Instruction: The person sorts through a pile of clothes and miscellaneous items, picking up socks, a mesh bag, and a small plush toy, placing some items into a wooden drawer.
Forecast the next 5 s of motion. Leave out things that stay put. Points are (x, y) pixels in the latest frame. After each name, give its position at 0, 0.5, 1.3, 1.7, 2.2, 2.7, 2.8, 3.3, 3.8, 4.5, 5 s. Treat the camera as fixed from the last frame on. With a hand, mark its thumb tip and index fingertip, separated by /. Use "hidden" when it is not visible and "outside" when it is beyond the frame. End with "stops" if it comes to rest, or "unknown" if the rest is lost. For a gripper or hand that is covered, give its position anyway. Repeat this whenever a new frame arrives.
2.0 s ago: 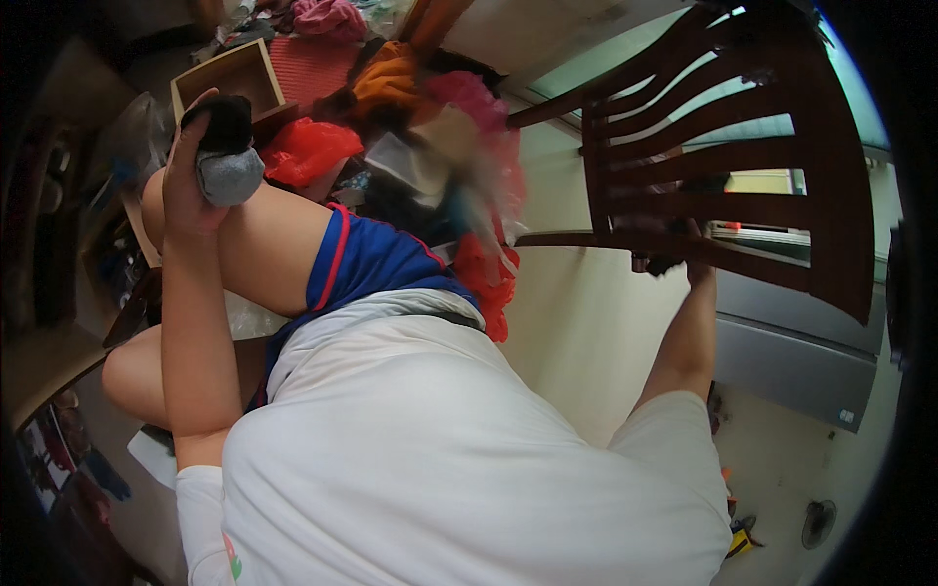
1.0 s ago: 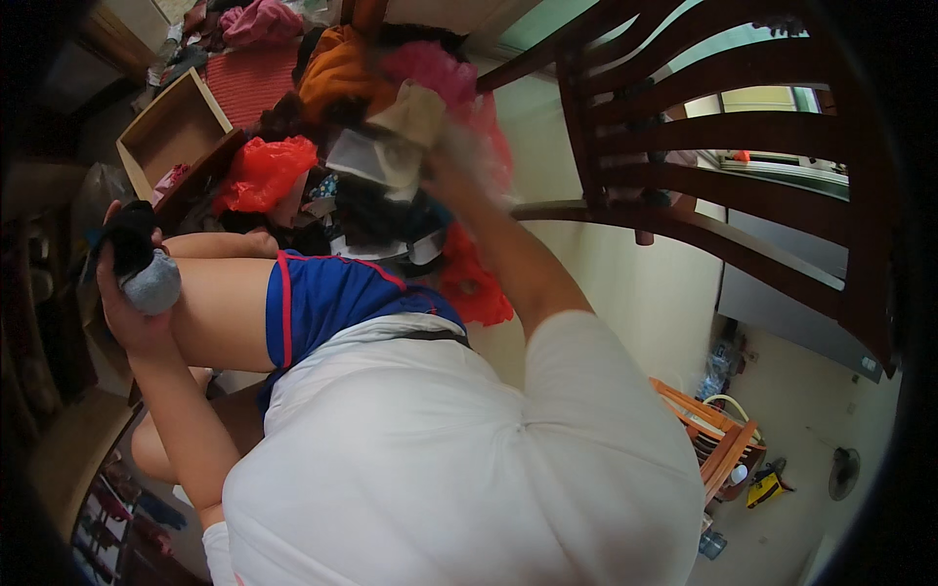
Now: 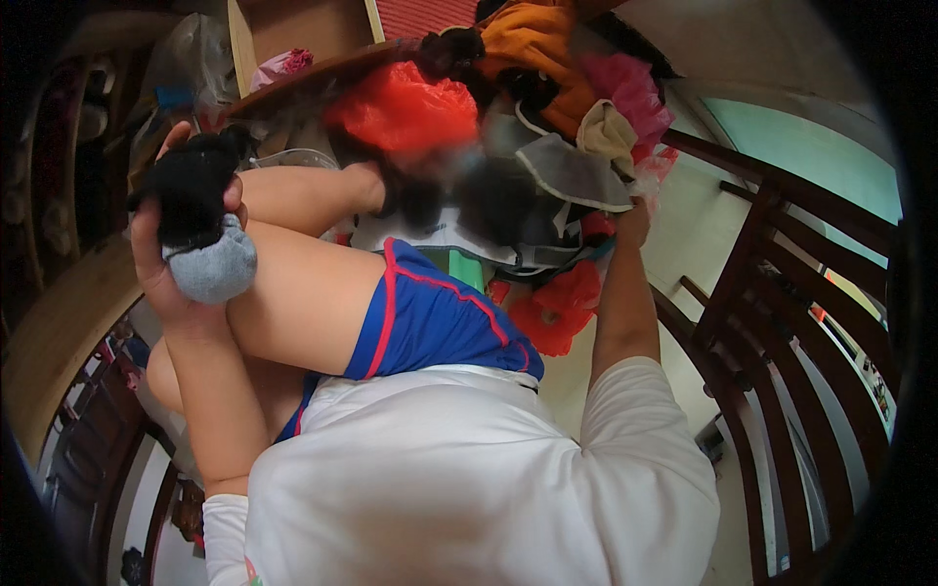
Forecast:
black and grey rolled socks: (202, 220) (200, 226) (201, 227) (205, 224) (200, 231) (204, 231) (201, 230) (196, 239) (194, 242) (218, 242) (134, 303)
grey mesh bag with white trim: (572, 171) (614, 169) (511, 181) stops
white cloth pads with dark grey trim: (447, 234) (447, 234) (447, 234) (447, 234) (447, 234) (459, 235) (461, 233) (458, 234) (457, 240) (531, 265) (301, 140)
left hand: (146, 205)/(195, 128) (144, 210)/(196, 126) (139, 221)/(199, 134) (139, 220)/(204, 125) (137, 227)/(198, 135) (145, 221)/(199, 134) (142, 227)/(198, 139) (140, 232)/(192, 148) (141, 233)/(190, 146) (164, 220)/(196, 149) (104, 307)/(117, 263)
right hand: (626, 205)/(631, 199) (693, 184)/(690, 176) (484, 184)/(486, 151) (533, 256)/(533, 251) (533, 219)/(528, 193) (541, 264)/(541, 249) (542, 268)/(542, 251) (528, 225)/(546, 206) (520, 229)/(528, 225) (652, 164)/(655, 149) (722, 2)/outside

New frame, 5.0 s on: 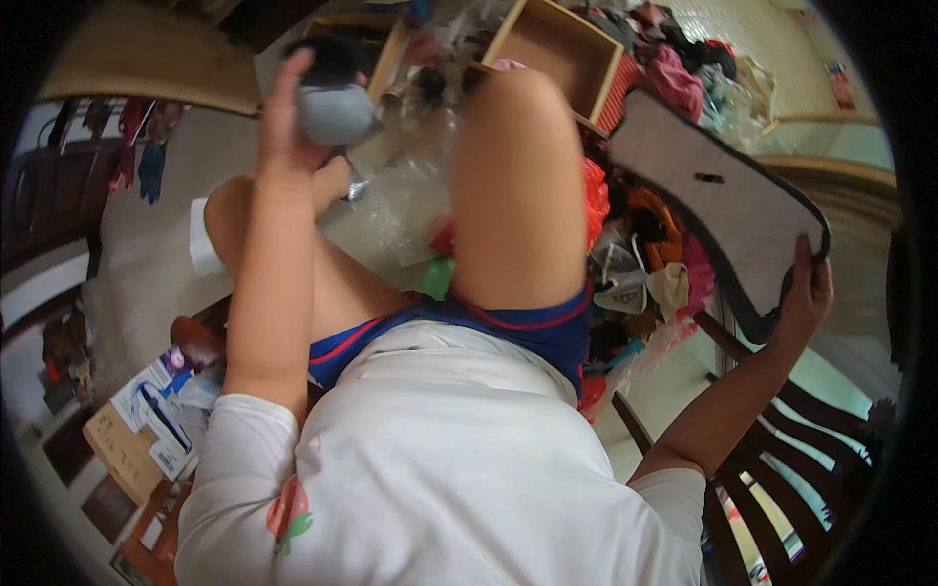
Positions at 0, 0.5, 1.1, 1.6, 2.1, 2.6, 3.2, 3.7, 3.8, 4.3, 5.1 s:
black and grey rolled socks: (331, 92) (417, 172) hidden hidden hidden hidden hidden hidden hidden hidden hidden
white cloth pads with dark grey trim: (715, 190) (673, 79) (416, 142) (446, 167) (426, 189) (407, 135) (433, 135) (449, 149) (451, 153) (417, 173) (465, 154)
left hand: (318, 57)/(348, 51) (430, 153)/(399, 136) (409, 127)/(439, 126) (422, 152)/(457, 148) (426, 152)/(461, 151) (420, 179)/(441, 146) (396, 168)/(438, 132) (430, 177)/(445, 152) (417, 162)/(433, 140) (422, 180)/(433, 145) (444, 211)/(453, 174)
right hand: (803, 244)/(800, 236) (752, 71)/(753, 80) (486, 215)/(457, 175) (499, 3)/outside (446, 259)/(424, 244) (506, 160)/(520, 124) (477, 227)/(476, 192) (492, 144)/(516, 100) (489, 136)/(517, 88) (456, 177)/(467, 148) (476, 92)/(502, 92)

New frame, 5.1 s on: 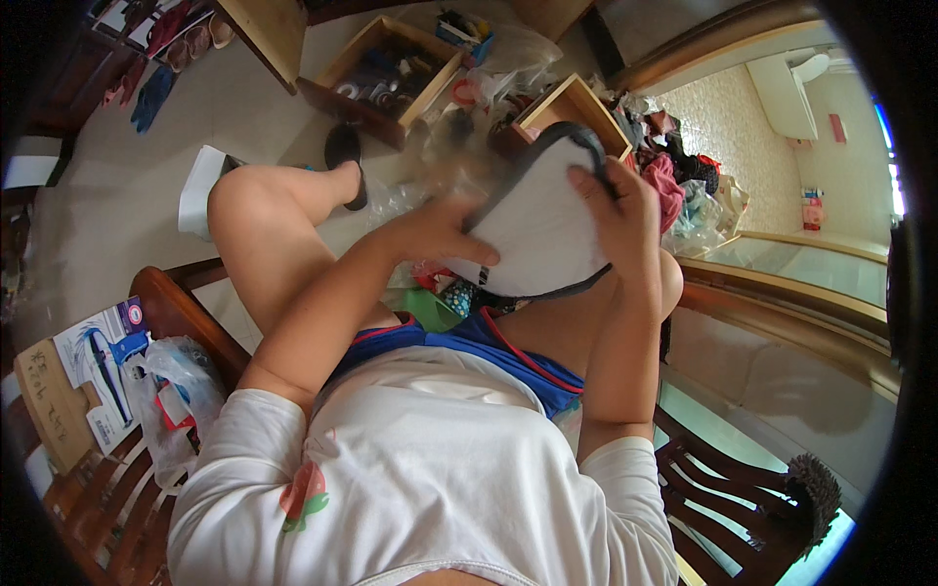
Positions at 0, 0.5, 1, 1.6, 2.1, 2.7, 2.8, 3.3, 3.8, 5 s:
white cloth pads with dark grey trim: (539, 220) (550, 238) (558, 196) (547, 196) (488, 172) (477, 179) (481, 188) (506, 212) (536, 209) (576, 124)
left hand: (488, 256)/(500, 226) (455, 267)/(479, 233) (421, 155)/(434, 151) (446, 188)/(452, 168) (472, 203)/(486, 190) (446, 190)/(453, 182) (448, 190)/(451, 175) (463, 197)/(469, 181) (492, 211)/(498, 189) (402, 236)/(395, 230)
right hand: (571, 179)/(582, 183) (674, 163)/(667, 161) (688, 187)/(678, 182) (642, 206)/(649, 192) (495, 207)/(510, 171) (479, 224)/(485, 196) (516, 204)/(548, 174) (547, 211)/(548, 191) (563, 215)/(571, 185) (582, 142)/(590, 145)

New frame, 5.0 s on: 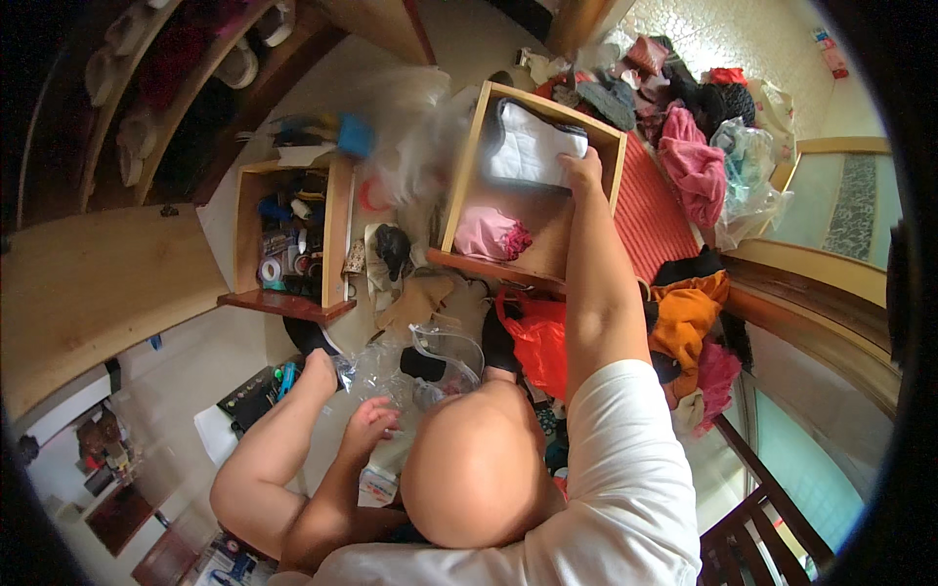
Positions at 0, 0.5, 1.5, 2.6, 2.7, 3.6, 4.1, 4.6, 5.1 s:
red plastic bag: (536, 340) (536, 340) (536, 340) (536, 340) (536, 340) (536, 340) (561, 388) (566, 359) (563, 336)
dark brown and black socks: hidden (635, 313) (635, 313) (626, 319) (630, 321) (492, 348) (336, 363) (398, 415) (424, 416)
left hand: (392, 417)/(389, 400) (404, 410)/(400, 396) (424, 379)/(426, 366) (452, 417)/(447, 415) (414, 382)/(418, 376) (495, 365)/(492, 321) (323, 354)/(311, 328) (405, 414)/(406, 384) (423, 419)/(436, 398)
right hand: (559, 154)/(572, 148) (496, 167)/(511, 133) (693, 337)/(716, 338) (620, 346)/(639, 334) (621, 343)/(640, 337) (497, 360)/(509, 330) (582, 383)/(587, 352) (590, 399)/(602, 372) (622, 354)/(614, 343)

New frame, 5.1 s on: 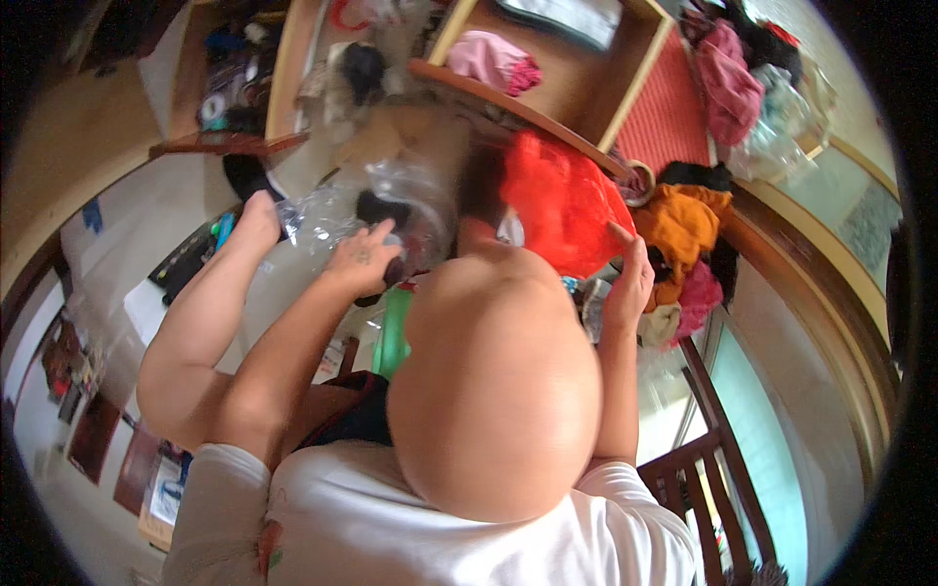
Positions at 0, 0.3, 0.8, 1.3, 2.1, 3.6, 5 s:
red plastic bag: (564, 202) (603, 238) (592, 215) (573, 207) (505, 237) stops
dark brown and black socks: (381, 274) (380, 271) (390, 256) (364, 269) (130, 380) hidden hidden
clear plastic bag: (374, 220) (374, 220) (374, 220) (374, 220) (347, 255) (221, 400) (181, 467)
left hand: (379, 278)/(397, 254) (373, 271)/(386, 241) (389, 255)/(405, 240) (369, 261)/(371, 227) (95, 396)/(85, 352) (264, 274)/(230, 229) (140, 429)/(126, 417)
right hand: (627, 241)/(619, 227) (660, 261)/(678, 245) (655, 235)/(673, 221) (656, 214)/(689, 199) (437, 200)/(430, 181) (221, 311)/(199, 285) (121, 438)/(109, 414)

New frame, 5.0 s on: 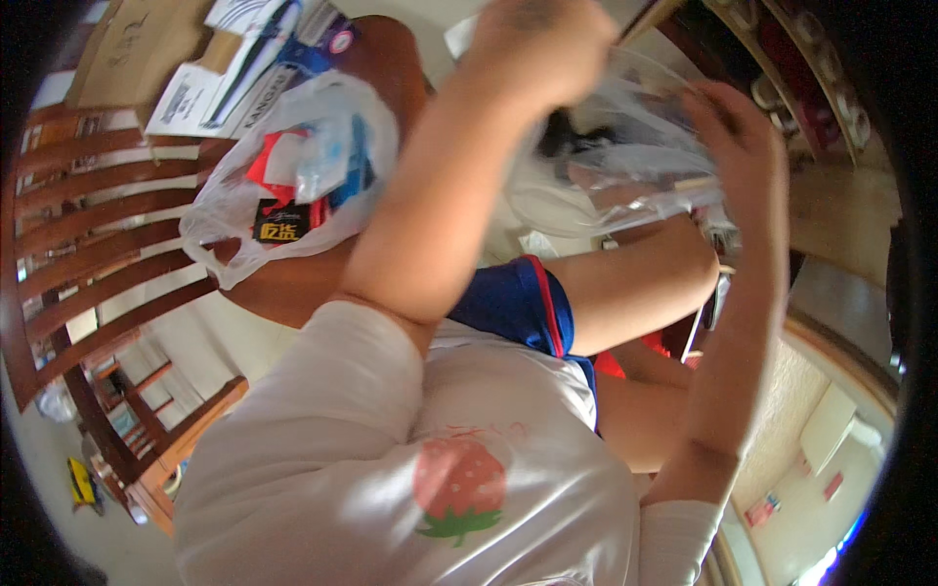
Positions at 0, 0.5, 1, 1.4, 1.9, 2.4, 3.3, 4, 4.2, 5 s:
red plastic bag: (658, 345) (658, 345) (658, 345) (658, 345) (658, 345) (658, 345) (608, 376) (614, 459) (614, 459) hidden
clear plastic bag: (616, 154) (515, 138) (521, 153) (459, 218) (546, 179) hidden hidden hidden hidden hidden
red patterned sock with blue clip: hidden hidden hidden hidden hidden hidden (659, 373) (651, 370) (685, 402) (697, 296)
left hand: (582, 54)/(587, 32) (458, 117)/(463, 112) (441, 152)/(446, 150) (437, 145)/(439, 143) (447, 148)/(445, 145) (440, 132)/(469, 112) (663, 97)/(667, 87) (676, 237)/(681, 233) (688, 274)/(690, 267) (705, 307)/(701, 289)
right hand: (691, 105)/(688, 87) (536, 173)/(539, 169) (504, 219)/(504, 214) (505, 206)/(506, 203) (552, 266)/(561, 235) (658, 432)/(663, 428) (588, 428)/(583, 425) (648, 373)/(651, 377) (673, 400)/(676, 398) (727, 347)/(725, 357)

